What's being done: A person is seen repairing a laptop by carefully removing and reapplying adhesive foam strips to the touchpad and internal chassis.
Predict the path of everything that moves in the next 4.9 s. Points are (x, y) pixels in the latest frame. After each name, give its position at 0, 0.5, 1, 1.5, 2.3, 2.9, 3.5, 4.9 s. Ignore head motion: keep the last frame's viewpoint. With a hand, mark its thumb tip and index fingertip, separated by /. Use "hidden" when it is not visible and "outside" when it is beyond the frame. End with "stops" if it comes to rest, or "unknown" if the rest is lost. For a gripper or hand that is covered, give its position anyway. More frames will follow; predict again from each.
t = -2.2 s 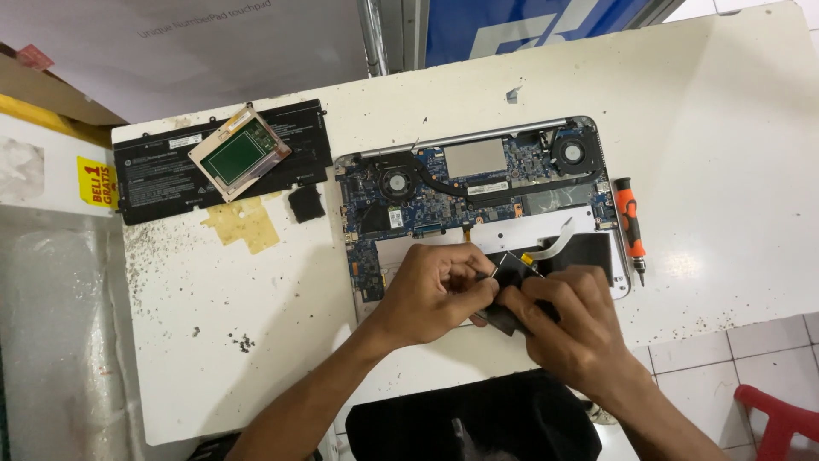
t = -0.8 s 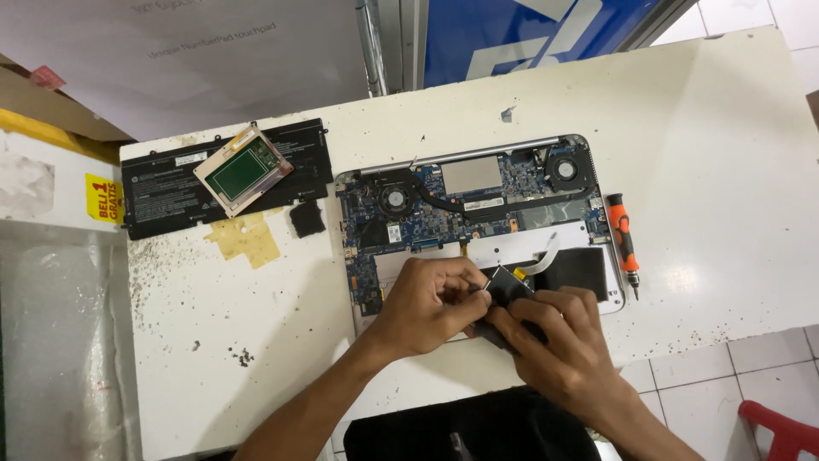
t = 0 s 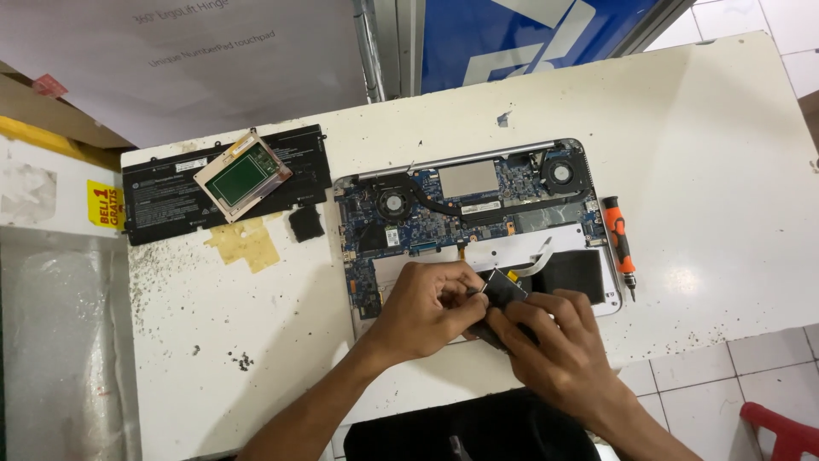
rectangular black foam pad: (505, 333) (507, 333) (555, 318) (556, 298) (524, 313) (522, 315) (513, 330) (515, 335)
right hand: (512, 316)/(489, 313) (502, 312)/(493, 314) (532, 307)/(531, 304) (536, 282)/(538, 286) (529, 296)/(494, 300) (508, 299)/(492, 301) (507, 312)/(479, 312) (502, 317)/(485, 320)

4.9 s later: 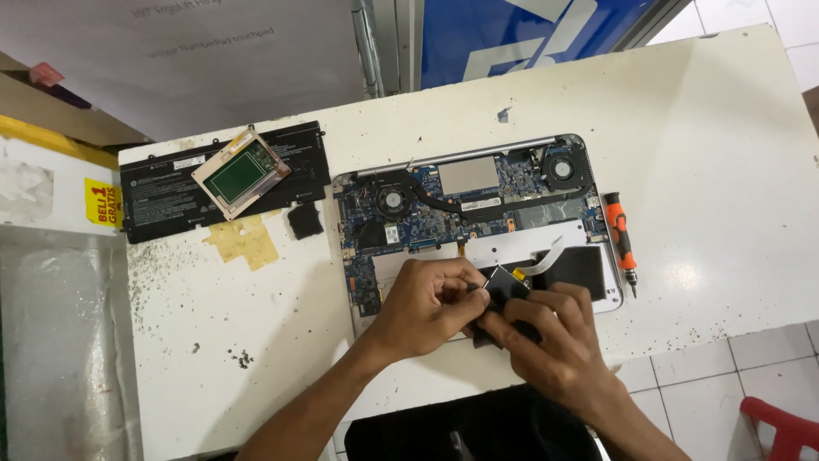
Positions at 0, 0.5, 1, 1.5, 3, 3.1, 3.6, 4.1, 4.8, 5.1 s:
touchpad module with white ribbon cable: (503, 293) (508, 297) (502, 300) (498, 301) (502, 297) (500, 297) (503, 290) (500, 269) stops
rectangular black foam pad: (514, 332) (530, 352) (537, 318) (538, 309) (529, 323) (531, 318) (501, 341) (538, 305) (517, 305) (517, 302)
left hand: (488, 295)/(485, 301) (490, 295)/(487, 301) (492, 298)/(488, 304) (488, 298)/(484, 309) (487, 296)/(484, 302) (488, 296)/(485, 302) (484, 292)/(482, 298) (482, 275)/(475, 283) (484, 286)/(477, 291) (482, 284)/(475, 293)
right hand: (502, 314)/(484, 317) (515, 332)/(508, 339) (512, 301)/(501, 309) (528, 289)/(501, 302) (508, 306)/(497, 314) (520, 296)/(499, 309) (496, 321)/(471, 329) (521, 294)/(525, 291) (498, 292)/(520, 305) (497, 290)/(519, 299)

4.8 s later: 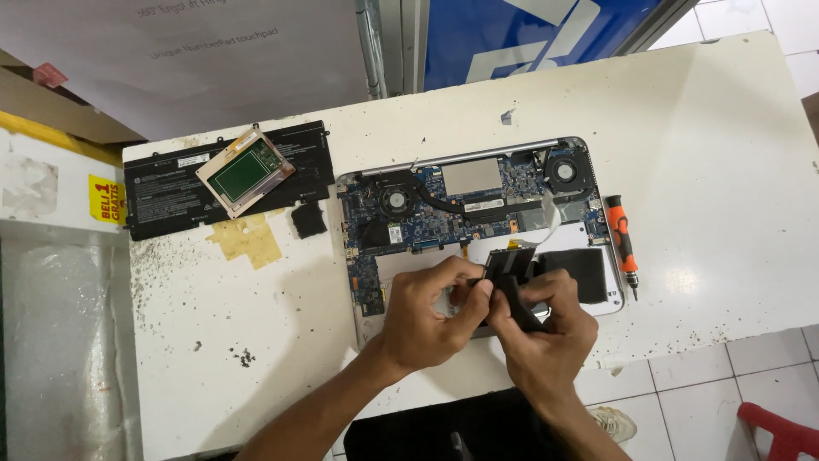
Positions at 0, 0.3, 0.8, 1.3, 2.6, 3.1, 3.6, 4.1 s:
touchpad module with white ribbon cable: (507, 271) (503, 271) (496, 267) (493, 265) (466, 240) (453, 230) (447, 224) (438, 219)
rectangular black foam pad: (518, 303) (518, 301) (555, 297) (556, 295) (546, 264) (525, 292) (446, 299) (394, 398)
left hand: (486, 285)/(479, 290) (484, 282)/(477, 291) (476, 272)/(469, 281) (472, 265)/(467, 276) (444, 249)/(441, 264) (432, 242)/(428, 246) (426, 235)/(423, 241) (419, 229)/(416, 233)
right hand: (499, 291)/(522, 304) (498, 289)/(521, 298) (541, 281)/(557, 299) (540, 266)/(545, 266) (549, 265)/(541, 250) (514, 303)/(507, 289) (452, 320)/(445, 304) (404, 403)/(393, 394)

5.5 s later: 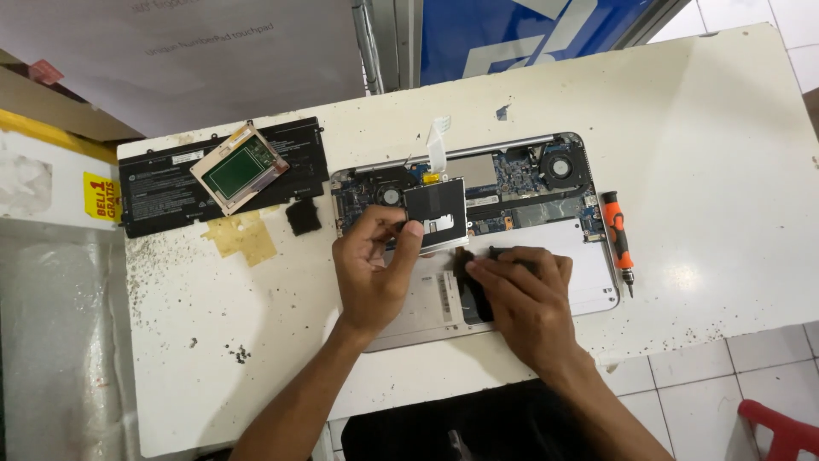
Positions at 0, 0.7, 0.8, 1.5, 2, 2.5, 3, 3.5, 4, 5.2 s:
touchpad module with white ribbon cable: (435, 215) (432, 214) (429, 211) (427, 212) (414, 206) (394, 196) (390, 190) (395, 193) (401, 194) (442, 214)
rectangular black foam pad: (466, 266) (390, 390) (395, 351) (386, 339) (383, 299) (380, 261) (383, 348) (357, 377) (397, 334) (564, 256)
square black foam pad: (518, 262) (517, 282) stops
left hand: (415, 226)/(413, 232) (414, 223)/(411, 227) (408, 221)/(406, 225) (408, 224)/(405, 227) (393, 218)/(393, 218) (373, 209)/(371, 211) (369, 203)/(363, 204) (374, 204)/(372, 205) (380, 203)/(379, 208) (422, 228)/(415, 229)
right hand: (483, 274)/(471, 264) (400, 394)/(393, 394) (413, 356)/(405, 360) (401, 339)/(392, 349) (410, 290)/(396, 292) (394, 282)/(380, 267) (388, 374)/(371, 373) (379, 394)/(362, 381) (412, 321)/(393, 318) (569, 264)/(575, 245)

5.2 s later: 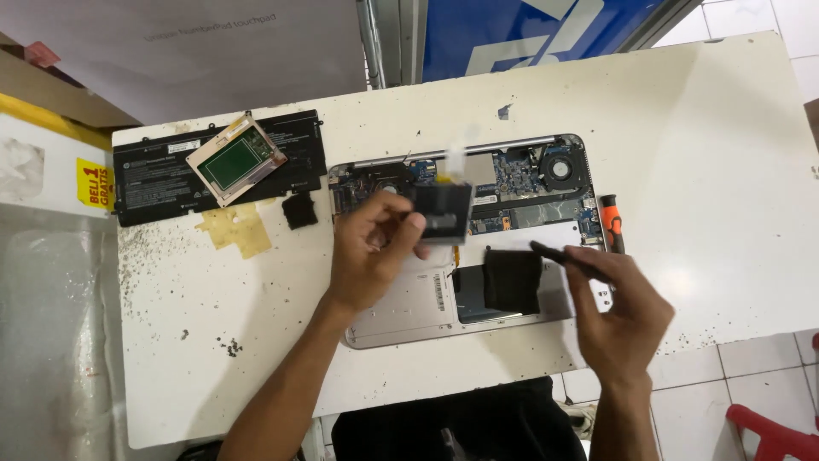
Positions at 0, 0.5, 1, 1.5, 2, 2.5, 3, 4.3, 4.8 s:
touchpad module with white ribbon cable: (442, 213) (463, 241) (451, 234) (451, 236) (476, 280) (473, 269) stops
rectangular black foam pad: (563, 259) (552, 272) (441, 326) (531, 256) (510, 301) (562, 257) (514, 256) (551, 315) (674, 268)
square black foam pad: (513, 280) (548, 258) (556, 270) (562, 287) (522, 284) (445, 339) stops
left hand: (421, 226)/(414, 227) (444, 238)/(433, 248) (429, 230)/(421, 232) (429, 231)/(420, 234) (454, 272)/(447, 274) (449, 262)/(452, 259) (447, 255)/(447, 253) (449, 252)/(438, 259) (446, 253)/(434, 260)
right hand: (568, 266)/(574, 248) (562, 270)/(562, 260) (456, 345)/(442, 332) (538, 272)/(539, 256) (509, 297)/(508, 275) (591, 282)/(569, 275) (543, 279)/(515, 276) (578, 342)/(562, 312) (704, 265)/(698, 244)

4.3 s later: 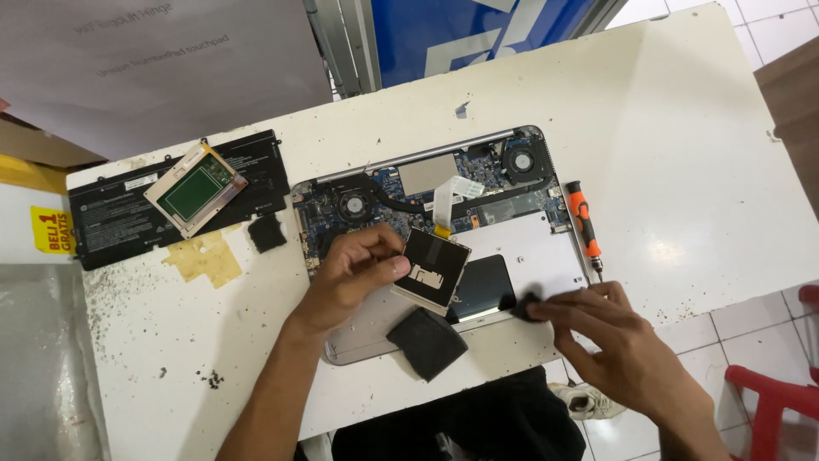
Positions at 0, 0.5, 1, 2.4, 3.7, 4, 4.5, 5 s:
touchpad module with white ribbon cable: (431, 270) (429, 270) (430, 267) (134, 236) (384, 267) (382, 266) (386, 256) (390, 219)
rectangular black foam pad: (527, 307) (640, 248) hidden (650, 227) stops
small black foam piece: (266, 232) (266, 232) (266, 232) hidden (541, 270) (562, 293) (635, 191) (632, 173)
left hand: (406, 263)/(396, 270) (402, 264)/(392, 272) (406, 264)/(394, 273) (117, 245)/(138, 225) (364, 262)/(361, 261) (362, 260)/(361, 255) (364, 252)/(365, 246) (368, 233)/(363, 234)
right hand: (549, 335)/(529, 307) (663, 244)/(655, 224) (643, 252)/(642, 274) (265, 242)/(253, 244) (548, 291)/(543, 271) (580, 311)/(554, 295) (655, 197)/(670, 185) (578, 239)/(583, 223)

